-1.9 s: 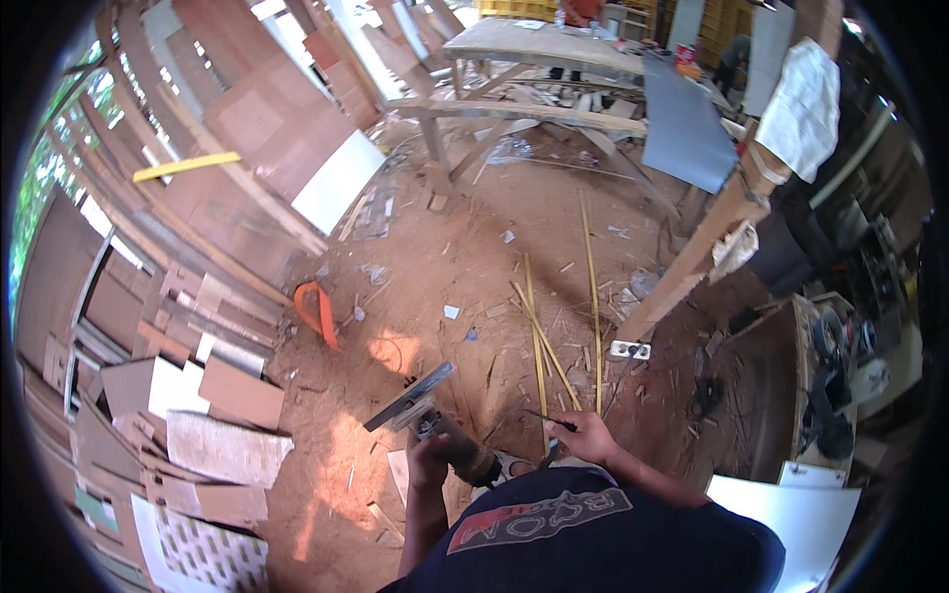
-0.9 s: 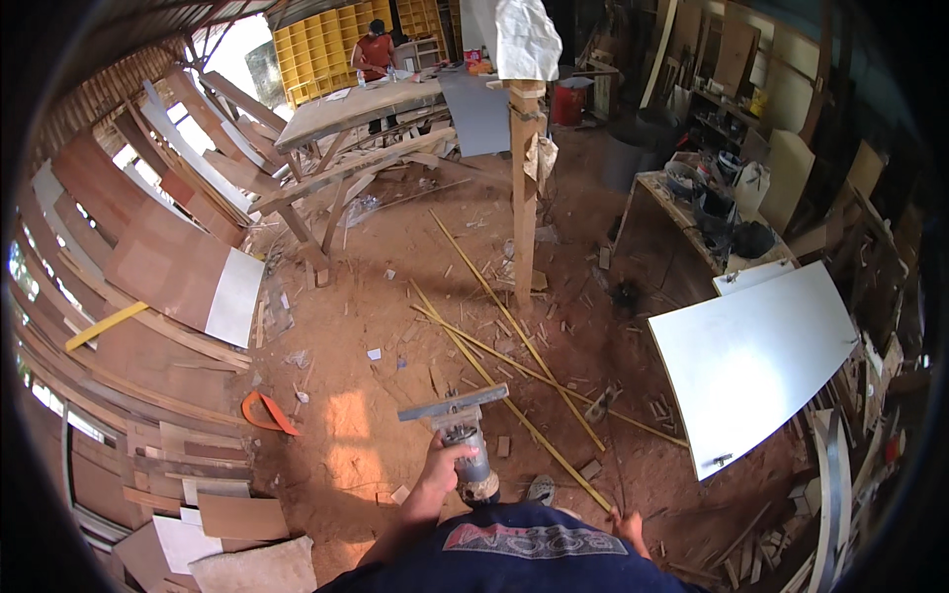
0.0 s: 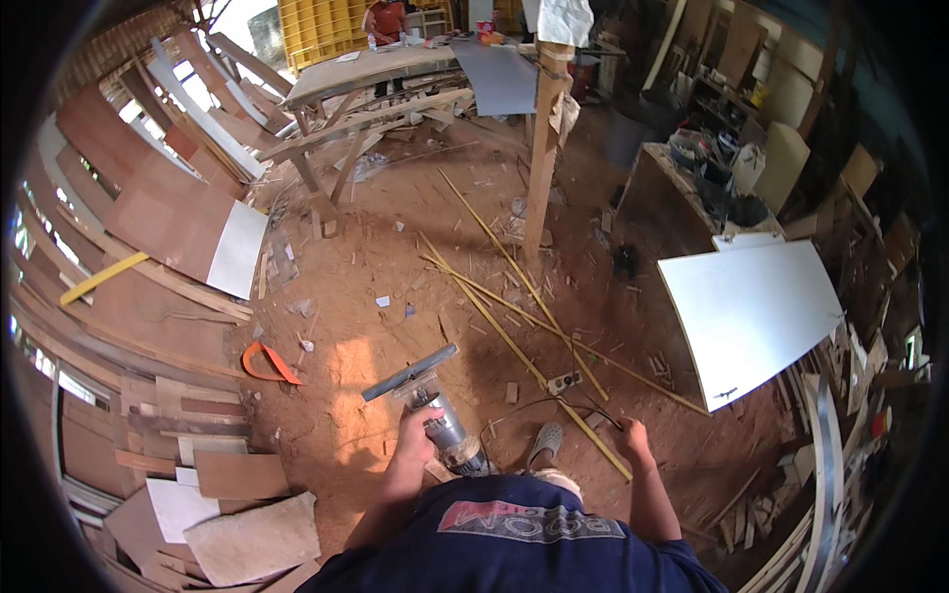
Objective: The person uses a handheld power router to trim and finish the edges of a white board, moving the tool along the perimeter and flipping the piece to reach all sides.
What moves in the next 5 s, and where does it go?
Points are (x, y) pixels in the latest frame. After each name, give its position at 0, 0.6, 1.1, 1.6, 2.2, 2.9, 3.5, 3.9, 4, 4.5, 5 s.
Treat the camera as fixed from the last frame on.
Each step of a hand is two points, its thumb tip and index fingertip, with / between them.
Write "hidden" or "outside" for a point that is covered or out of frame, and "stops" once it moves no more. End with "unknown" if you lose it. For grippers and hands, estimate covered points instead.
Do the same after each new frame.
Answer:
handheld power router: (440, 421) (508, 406) (484, 399) (435, 415) (548, 426) (722, 493) (775, 439) (778, 404) (777, 405) (796, 420) (814, 454)
long plywood plank with dark veneer strips: (826, 467) (826, 467) (826, 467) (826, 467) (826, 467) (826, 467) (826, 467) (826, 467) (826, 467) (826, 467) (813, 565)
white power strip: (564, 382) (614, 467) (579, 457) (602, 430) (589, 480) stops
left hand: (439, 411)/(437, 397) (511, 405)/(518, 385) (488, 400)/(491, 377) (436, 411)/(435, 389) (550, 430)/(563, 398) (715, 516)/(726, 493) (778, 447)/(777, 428) (786, 404)/(780, 396) (787, 400)/(780, 394) (806, 417)/(797, 415) (824, 448)/(814, 453)
right hand: (609, 428)/(616, 431) outside (658, 470)/(664, 473) (638, 431)/(641, 426) (601, 480)/(606, 470) (697, 512)/(715, 492) (771, 474)/(775, 466) (786, 499)/(781, 502) (792, 508)/(786, 510) (791, 591)/(786, 590) outside

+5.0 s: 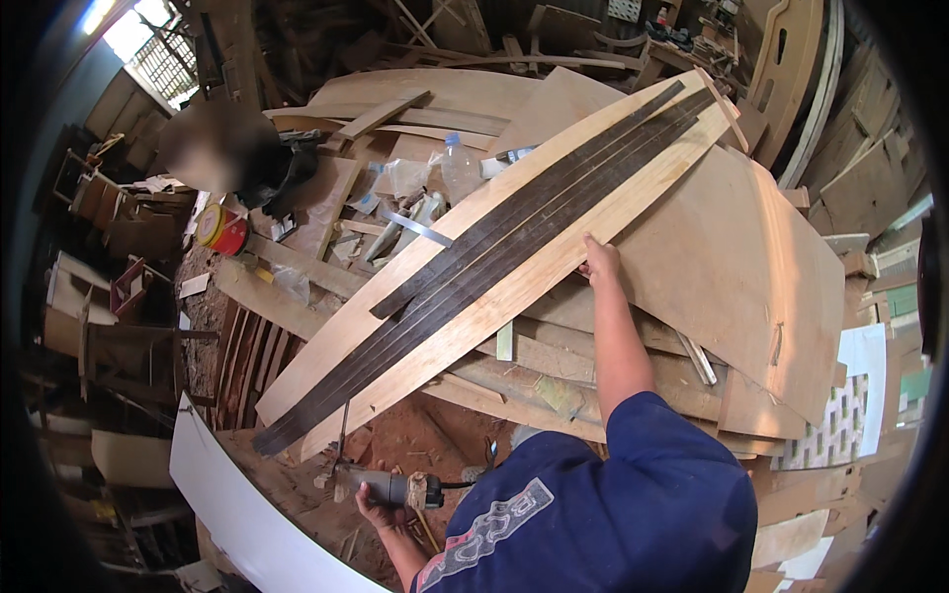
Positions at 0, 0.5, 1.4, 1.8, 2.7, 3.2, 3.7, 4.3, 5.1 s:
handheld power router: (380, 486) (383, 434) (388, 442) (387, 449) (391, 392) (368, 483) (364, 552) (327, 565) (277, 557)
long plywood plank with dark veneer strips: (497, 252) (509, 258) (539, 312) (545, 341) (497, 310) (449, 417) stops
left hand: (362, 485)/(372, 468) (358, 432)/(367, 417) (369, 432)/(376, 421) (367, 438)/(373, 429) (368, 383)/(379, 376) (348, 490)/(352, 468) (332, 572)/(338, 537) (329, 592)/outside (268, 586)/(248, 569)
right hand: (589, 233)/(588, 243) (597, 234)/(599, 237) (650, 313)/(652, 308) (659, 360)/(657, 355) (654, 328)/(651, 349) (475, 458)/(482, 456) (361, 562)/(319, 552) (331, 573)/(307, 563) (295, 551)/(289, 548)

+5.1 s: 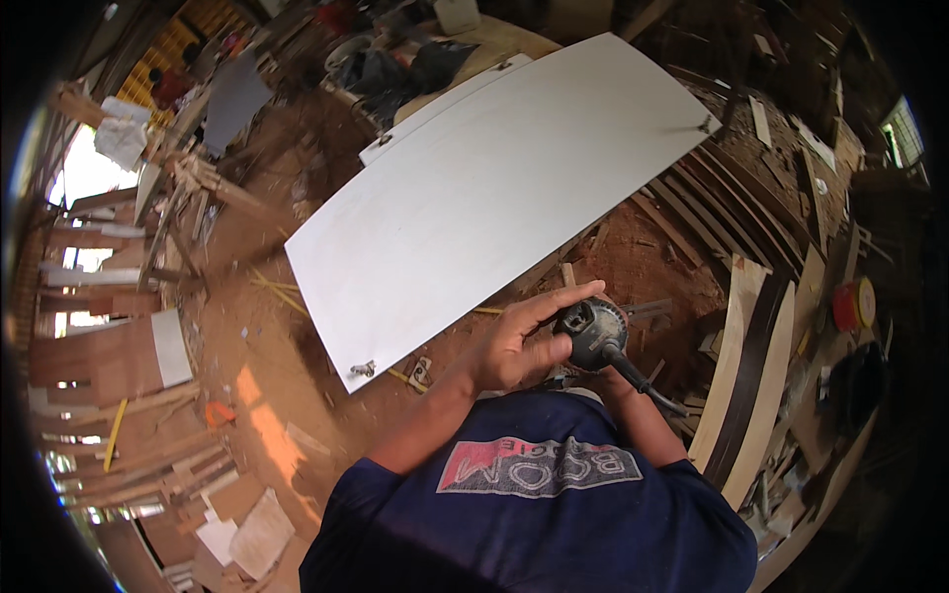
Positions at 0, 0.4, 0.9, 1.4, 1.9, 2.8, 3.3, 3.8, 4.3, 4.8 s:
handheld power router: (590, 332) (548, 335) (571, 360) (545, 451) (507, 514) (424, 493) (340, 445) (287, 389) (275, 324) (246, 327)
large white board with hinges: (497, 193) (497, 193) (497, 193) (497, 193) (445, 239) (328, 214) (302, 183) (287, 151) (283, 158) (349, 138)
left hand: (575, 359)/(595, 289) (520, 319)/(535, 297) (418, 352)/(415, 321) (419, 344)/(421, 318) (400, 372)/(404, 338) (227, 322)/(243, 280) (196, 259)/(214, 227) (178, 185)/(196, 155) (184, 181)/(199, 153) (224, 127)/(238, 113)
right hand: (571, 322)/(573, 302) (537, 338)/(540, 309) (529, 372)/(555, 340) (501, 441)/(535, 428) (473, 500)/(502, 497) (387, 481)/(415, 468) (322, 419)/(341, 421) (274, 371)/(288, 372) (267, 314)/(278, 308) (242, 308)/(253, 311)

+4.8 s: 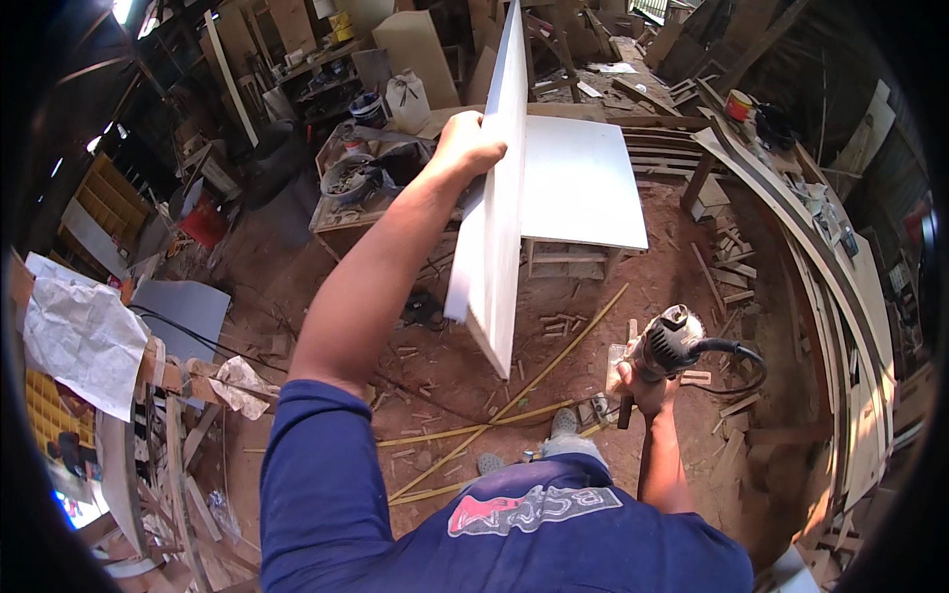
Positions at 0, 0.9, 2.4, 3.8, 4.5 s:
handheld power router: (663, 347) (697, 337) (725, 195) (619, 122) (581, 68)
large white board with hinges: (497, 200) (551, 187) (548, 175) (545, 165) (545, 200)
left hand: (495, 148)/(493, 136) (552, 106)/(542, 98) (551, 151)/(553, 129) (551, 191)/(552, 178) (549, 194)/(548, 181)
right hand: (619, 367)/(642, 338) (652, 360)/(675, 335) (663, 234)/(673, 213) (574, 164)/(581, 160) (551, 99)/(563, 97)

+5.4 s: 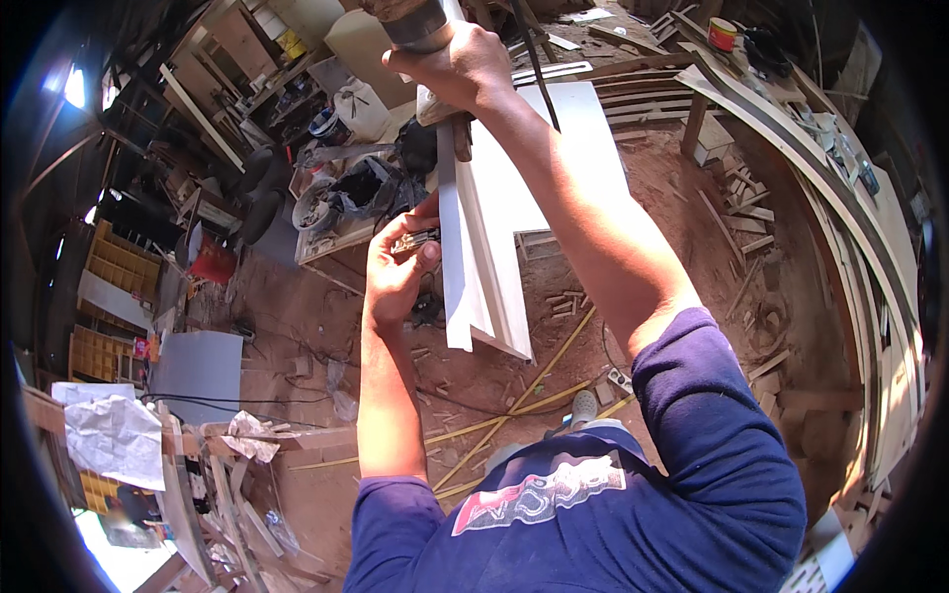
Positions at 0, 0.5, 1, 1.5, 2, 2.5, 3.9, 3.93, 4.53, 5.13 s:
handheld power router: (420, 30) (410, 93) (401, 194) (391, 76) (406, 33) (410, 32) (422, 18) (420, 19) (420, 37) (427, 64)
large white board with hinges: (474, 208) (477, 253) (490, 317) (472, 244) (470, 210) (478, 186) (463, 178) (460, 180) (465, 186) (480, 208)
left hand: (434, 247)/(437, 224) (438, 232)/(435, 215) (427, 232)/(427, 201) (424, 237)/(421, 218) (420, 261)/(419, 230) (427, 187)/(437, 174) (421, 187)/(440, 171) (424, 191)/(441, 170) (445, 182)/(455, 139) (454, 188)/(479, 158)
right hand: (392, 65)/(419, 55) (380, 162)/(422, 140) (362, 292)/(414, 239) (372, 141)/(412, 120) (384, 70)/(419, 51) (388, 59)/(413, 51) (396, 23)/(419, 26) (394, 27)/(418, 28) (390, 66)/(417, 54) (395, 115)/(426, 95)

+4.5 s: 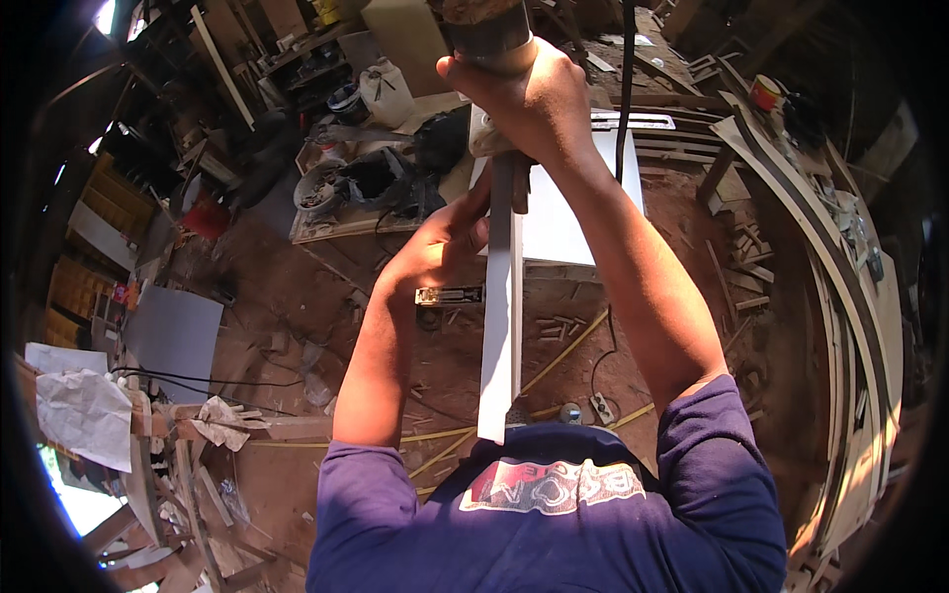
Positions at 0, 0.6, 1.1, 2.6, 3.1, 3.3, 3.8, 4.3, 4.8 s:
handheld power router: (492, 44) (504, 87) (512, 72) (748, 282) (733, 278) (710, 269) (694, 253) (696, 260) (728, 331)
large white board with hinges: (504, 230) (513, 253) (511, 242) (516, 214) (512, 218) (510, 219) (510, 219) (504, 232) (502, 217)
left hand: (487, 226)/(501, 169) (493, 229)/(520, 195) (517, 187)/(530, 152) (505, 146)/(521, 151) (466, 160)/(491, 164) (469, 161)/(489, 166) (462, 164)/(501, 149) (467, 157)/(513, 141) (488, 146)/(520, 149)
right hand: (451, 73)/(482, 63) (452, 142)/(491, 122) (455, 124)/(485, 109) (630, 335)/(658, 290) (685, 288)/(694, 274) (670, 281)/(677, 259) (648, 272)/(648, 259) (631, 303)/(636, 282) (614, 394)/(649, 290)

